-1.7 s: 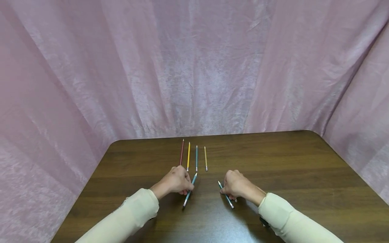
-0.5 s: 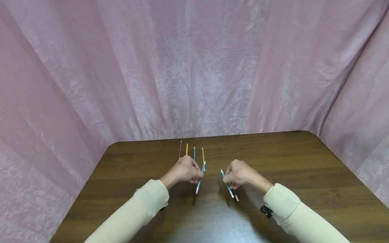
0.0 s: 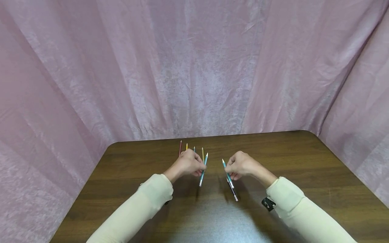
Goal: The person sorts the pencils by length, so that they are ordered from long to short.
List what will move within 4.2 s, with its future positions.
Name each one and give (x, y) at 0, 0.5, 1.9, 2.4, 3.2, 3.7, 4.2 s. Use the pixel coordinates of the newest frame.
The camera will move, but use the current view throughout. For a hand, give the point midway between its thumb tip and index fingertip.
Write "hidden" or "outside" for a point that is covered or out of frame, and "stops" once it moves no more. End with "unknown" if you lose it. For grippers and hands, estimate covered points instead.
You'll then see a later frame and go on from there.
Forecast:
light blue pencil: (204, 169) (206, 162) (214, 154) (214, 156) (214, 160) stops
short light blue pencil: (228, 173) (229, 166) (232, 156) (234, 156) (233, 156) (228, 158) (228, 160)
left hand: (202, 168) (204, 162) (213, 153) (212, 155) stops
right hand: (225, 171) (226, 163) (230, 154) (232, 153) (230, 155) (226, 156) (226, 157)

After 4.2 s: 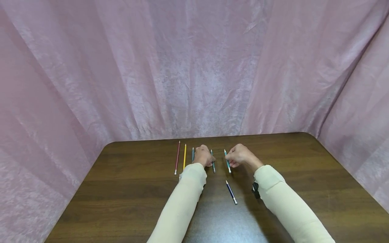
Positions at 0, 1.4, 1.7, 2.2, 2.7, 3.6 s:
left hand: (211, 159) (210, 158) (211, 158) (210, 158) (210, 157) (200, 152)

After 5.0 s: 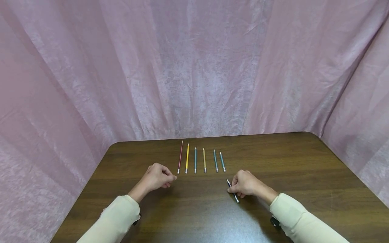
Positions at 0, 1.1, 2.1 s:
dark blue pencil: (233, 190) (229, 171) (230, 162)
left hand: (173, 179) (167, 181) (164, 182)
right hand: (229, 190) (227, 170) (228, 162)

